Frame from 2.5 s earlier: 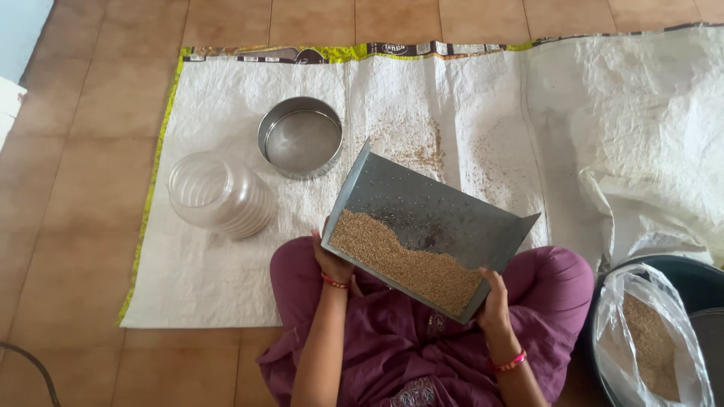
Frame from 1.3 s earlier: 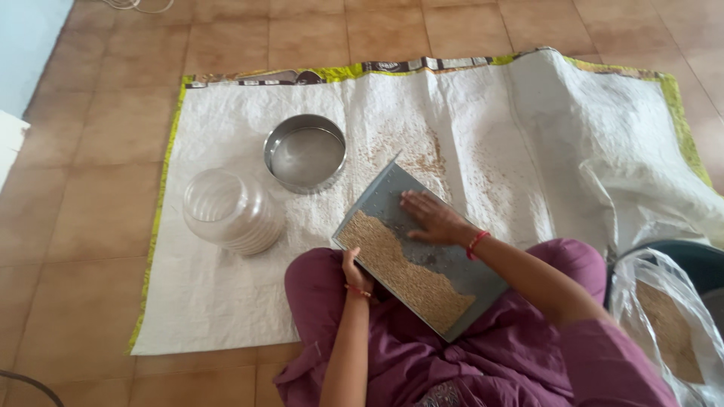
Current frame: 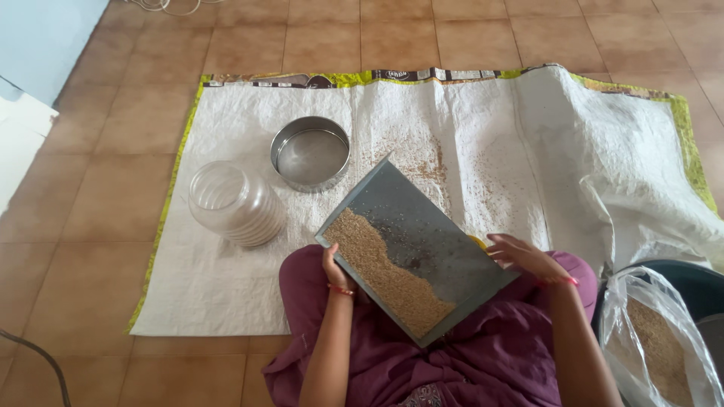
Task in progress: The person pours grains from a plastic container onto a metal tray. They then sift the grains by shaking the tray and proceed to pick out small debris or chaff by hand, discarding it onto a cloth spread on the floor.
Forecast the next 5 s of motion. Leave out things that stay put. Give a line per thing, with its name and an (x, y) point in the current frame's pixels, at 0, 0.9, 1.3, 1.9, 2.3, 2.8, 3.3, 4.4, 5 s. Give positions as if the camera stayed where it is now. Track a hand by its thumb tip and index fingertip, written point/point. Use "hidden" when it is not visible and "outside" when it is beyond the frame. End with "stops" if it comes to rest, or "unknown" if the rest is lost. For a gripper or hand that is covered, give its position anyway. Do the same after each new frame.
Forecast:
grey metal winnowing tray: (414, 251) (442, 260) (449, 271) (417, 281) (425, 290) (422, 282) (421, 275) (417, 268) (418, 262)
left hand: (332, 242)/(342, 238) (355, 240)/(383, 232) (357, 242)/(371, 241) (352, 237)/(349, 226) (355, 242)/(359, 236) (366, 237)/(372, 222) (368, 237)/(375, 220) (371, 229)/(368, 244) (367, 224)/(359, 222)
right hand: (503, 237)/(487, 239) (573, 269)/(539, 270) (583, 271)/(551, 273) (494, 293)/(485, 276) (490, 242)/(474, 237) (463, 246)/(470, 230) (440, 247)/(419, 239) (472, 281)/(479, 257) (471, 277)/(477, 259)

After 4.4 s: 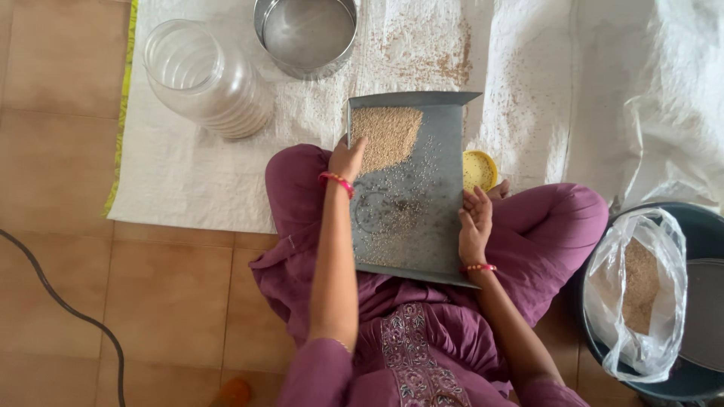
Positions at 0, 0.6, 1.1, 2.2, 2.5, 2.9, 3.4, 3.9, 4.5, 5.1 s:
grey metal winnowing tray: (407, 188) (409, 183) (407, 180) (407, 176) (408, 175) (412, 168) stops
left hand: (363, 136)/(357, 151) (360, 131)/(350, 125) (357, 164)/(349, 124) (356, 160)/(352, 129) (356, 160)/(352, 129) (359, 157)/(355, 126) stops
right hand: (463, 210)/(476, 187) (462, 206)/(474, 188) (437, 237)/(440, 229) (439, 234)/(428, 228) (452, 217)/(442, 211) (480, 190)/(472, 186) (464, 184)/(459, 185) (449, 204)/(437, 202) (457, 206)/(445, 198) (461, 195)/(450, 186)

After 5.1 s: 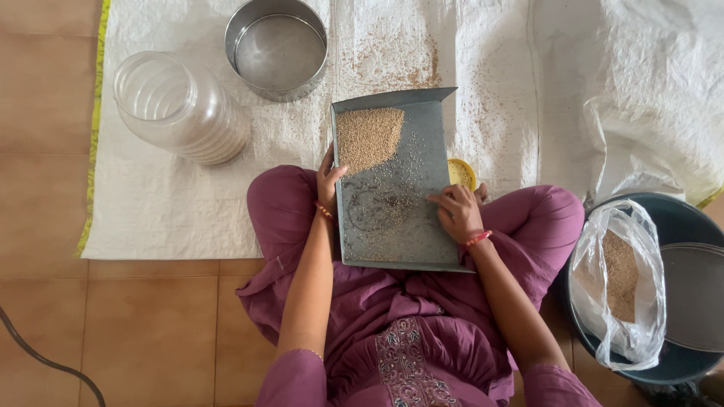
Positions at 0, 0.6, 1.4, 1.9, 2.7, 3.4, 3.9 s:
right hand: (442, 204)/(431, 196) (466, 194)/(458, 184) (409, 214)/(389, 208) (416, 216)/(390, 213) (459, 216)/(419, 200) (459, 202)/(439, 193) (446, 212)/(427, 205)

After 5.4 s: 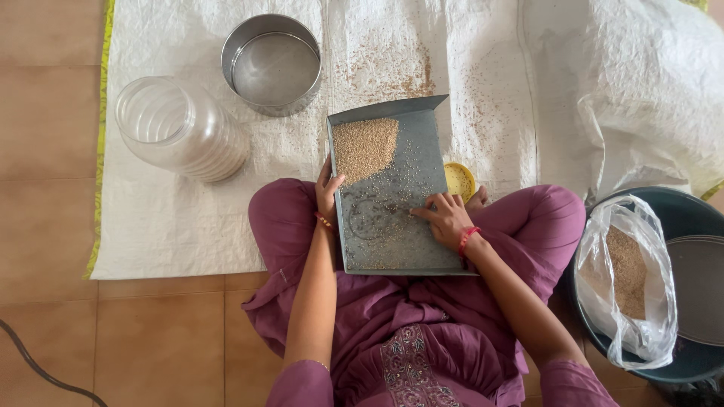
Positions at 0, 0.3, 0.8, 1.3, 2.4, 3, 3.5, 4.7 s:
right hand: (434, 217)/(414, 211) (437, 215)/(415, 209) (441, 213)/(417, 203) (454, 214)/(434, 208) (453, 202)/(438, 196) (448, 203)/(433, 196) (457, 194)/(451, 181) (448, 207)/(435, 203)

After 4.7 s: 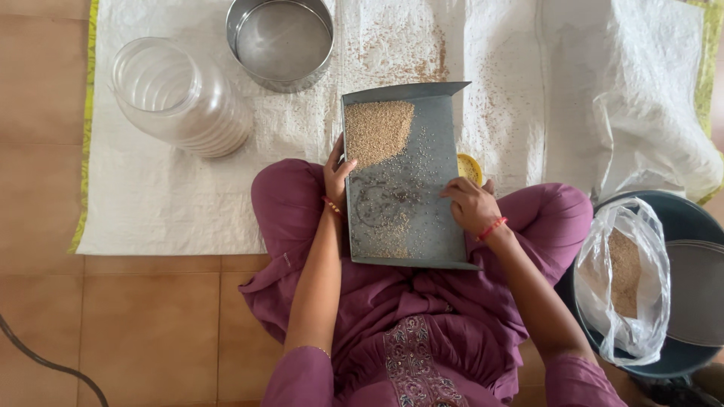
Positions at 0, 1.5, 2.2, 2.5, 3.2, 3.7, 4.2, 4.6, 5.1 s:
right hand: (456, 200)/(443, 196) (440, 233)/(427, 223) (399, 252)/(388, 258) (404, 252)/(387, 258) (385, 255)/(372, 252) (389, 236)/(362, 234) (447, 216)/(413, 207) (450, 212)/(419, 203) (396, 231)/(366, 224)

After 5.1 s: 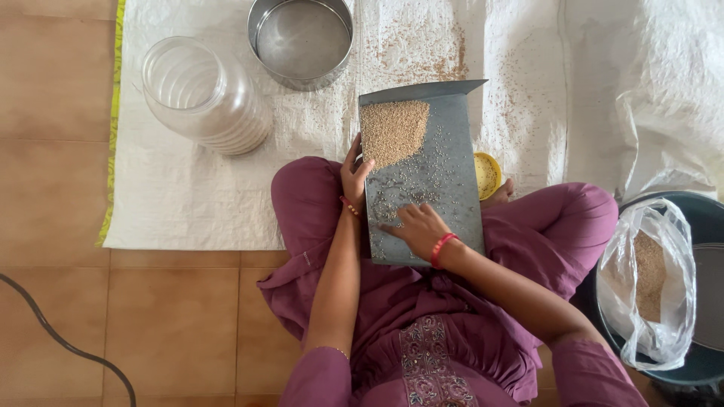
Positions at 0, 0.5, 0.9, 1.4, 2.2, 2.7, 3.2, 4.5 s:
right hand: (410, 230)/(380, 223) (469, 205)/(450, 196) (460, 207)/(441, 195) (462, 207)/(444, 202) (476, 205)/(452, 194) (480, 207)/(461, 197) (474, 213)/(458, 210) (498, 202)/(478, 189)

